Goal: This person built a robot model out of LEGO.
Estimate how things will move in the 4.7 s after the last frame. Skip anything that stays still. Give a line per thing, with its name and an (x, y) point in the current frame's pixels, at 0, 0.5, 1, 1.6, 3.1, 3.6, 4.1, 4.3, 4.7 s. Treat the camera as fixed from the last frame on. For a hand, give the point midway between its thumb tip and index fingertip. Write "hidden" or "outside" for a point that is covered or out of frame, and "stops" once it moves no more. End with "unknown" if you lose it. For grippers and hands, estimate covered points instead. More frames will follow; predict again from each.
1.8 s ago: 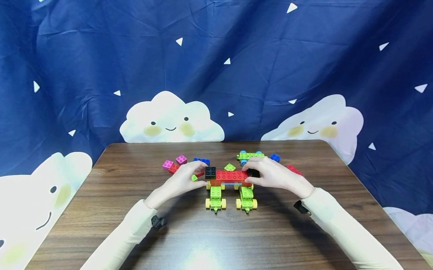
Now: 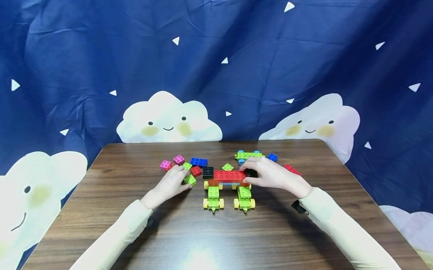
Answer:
lime green square brick: (190, 180) (192, 178) (190, 161) (213, 161) (224, 172) stops
left hand: (194, 182) (195, 178) (194, 161) (217, 161) (229, 172) stops

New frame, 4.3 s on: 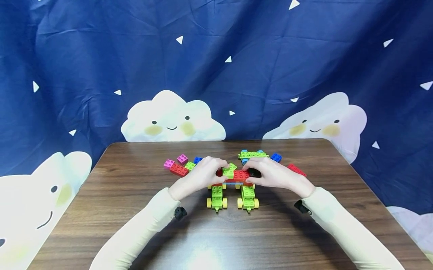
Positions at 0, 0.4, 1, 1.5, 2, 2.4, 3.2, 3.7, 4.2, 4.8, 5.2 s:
lime green square brick: (191, 167) (191, 167) (191, 167) (191, 167) (191, 167) (191, 167) (191, 167) (191, 166) (189, 163) (200, 151) (225, 158)
left hand: (234, 174) (234, 175) (234, 175) (234, 174) (234, 171) (215, 153) (198, 165) (197, 167) (197, 164) (209, 152) (233, 159)

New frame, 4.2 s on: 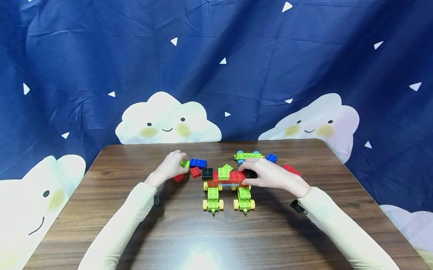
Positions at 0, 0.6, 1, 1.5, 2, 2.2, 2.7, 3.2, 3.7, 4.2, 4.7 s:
lime green square brick: (185, 164) (196, 152) (220, 159) (235, 171) stops
left hand: (193, 165) (205, 154) (229, 160) (243, 169) (242, 172) (242, 173) (242, 173) (242, 173) stops
right hand: (245, 179) (247, 177) (250, 175) stops

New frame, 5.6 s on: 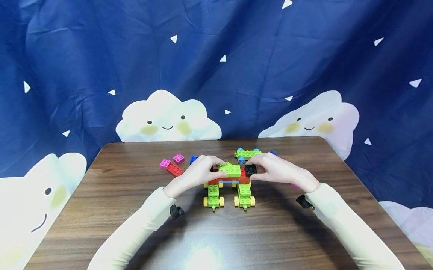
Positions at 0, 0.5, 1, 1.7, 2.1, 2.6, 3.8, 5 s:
blue rectangular brick: (194, 159) (194, 159) (194, 159) (194, 159) (194, 159) (198, 160) (211, 148) (232, 166)
left hand: (231, 169) (227, 171) (223, 163) (199, 151) (198, 159) (198, 160) (207, 150) (227, 167)

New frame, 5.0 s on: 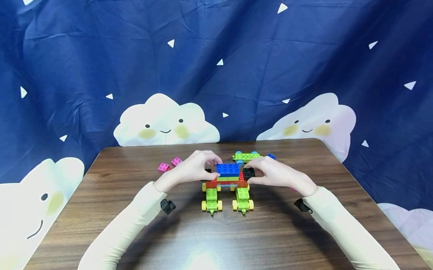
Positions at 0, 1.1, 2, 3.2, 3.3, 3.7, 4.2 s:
right hand: (251, 176) (238, 170) (238, 172) (240, 170) (241, 167) (257, 152) (274, 152)

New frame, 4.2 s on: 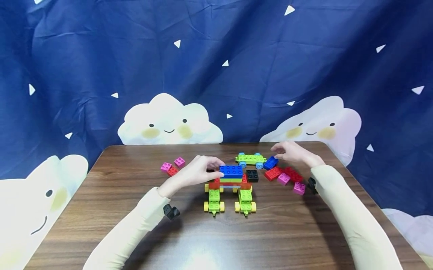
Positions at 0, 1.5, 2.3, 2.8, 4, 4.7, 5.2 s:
blue rectangular brick: (271, 163) (277, 150) (249, 158) (236, 167) (227, 169) (225, 167) (229, 167)
left hand: (229, 172) (229, 171) (228, 171) (213, 173) (210, 175) stops
right hand: (278, 154) (286, 152) (259, 158) (247, 166) (235, 168) stops

